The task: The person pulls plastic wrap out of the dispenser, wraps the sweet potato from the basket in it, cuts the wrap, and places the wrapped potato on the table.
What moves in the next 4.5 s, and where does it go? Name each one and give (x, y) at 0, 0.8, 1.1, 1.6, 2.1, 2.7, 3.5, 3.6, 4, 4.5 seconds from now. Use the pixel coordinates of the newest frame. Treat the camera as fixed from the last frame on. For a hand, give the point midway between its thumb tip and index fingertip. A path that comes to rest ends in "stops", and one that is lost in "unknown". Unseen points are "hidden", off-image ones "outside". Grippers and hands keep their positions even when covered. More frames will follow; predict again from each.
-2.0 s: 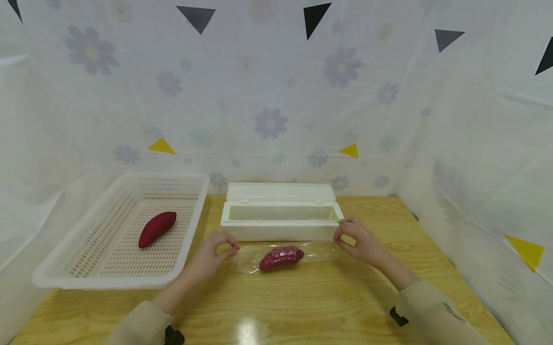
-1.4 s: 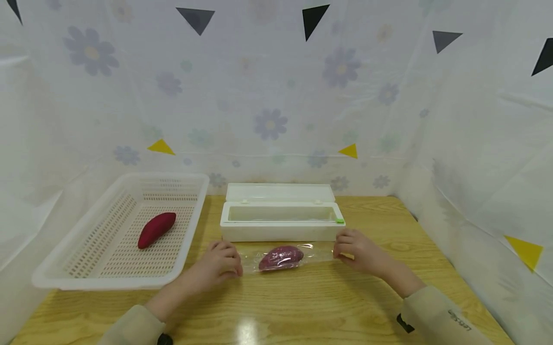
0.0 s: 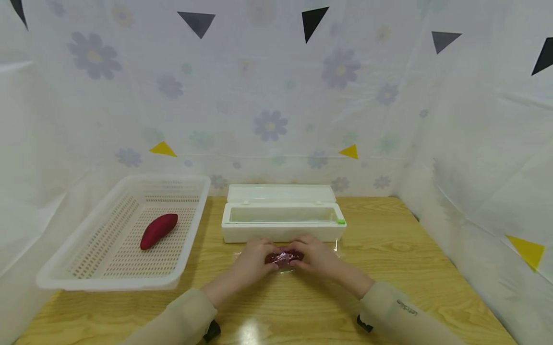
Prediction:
clear plastic wrap sheet: (285, 259) (284, 261) (284, 264) (279, 265) (276, 265) (279, 264) stops
left hand: (283, 261) (283, 264) (281, 267) (266, 265) (244, 268) (249, 263) (280, 261) (280, 258) (274, 260) (279, 266)

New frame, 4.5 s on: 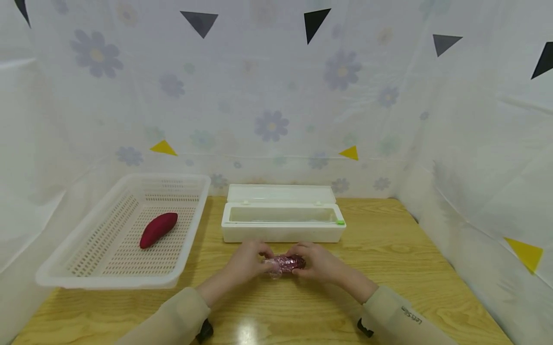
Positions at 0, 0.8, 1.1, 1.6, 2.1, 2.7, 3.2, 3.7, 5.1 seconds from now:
right hand: (292, 265) (291, 264) (300, 255) (328, 249) (334, 262) (327, 251) (301, 248) (285, 255) (292, 262)

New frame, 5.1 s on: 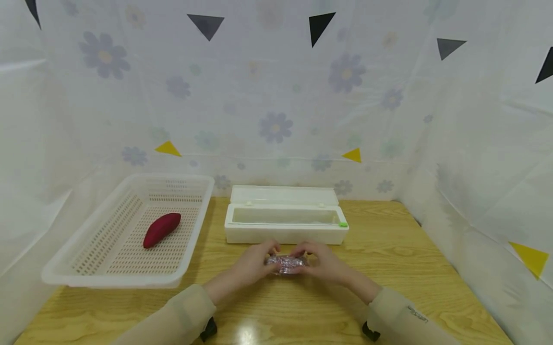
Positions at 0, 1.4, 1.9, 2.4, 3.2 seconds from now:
left hand: (282, 260) (287, 267) (275, 268) (280, 272) unknown

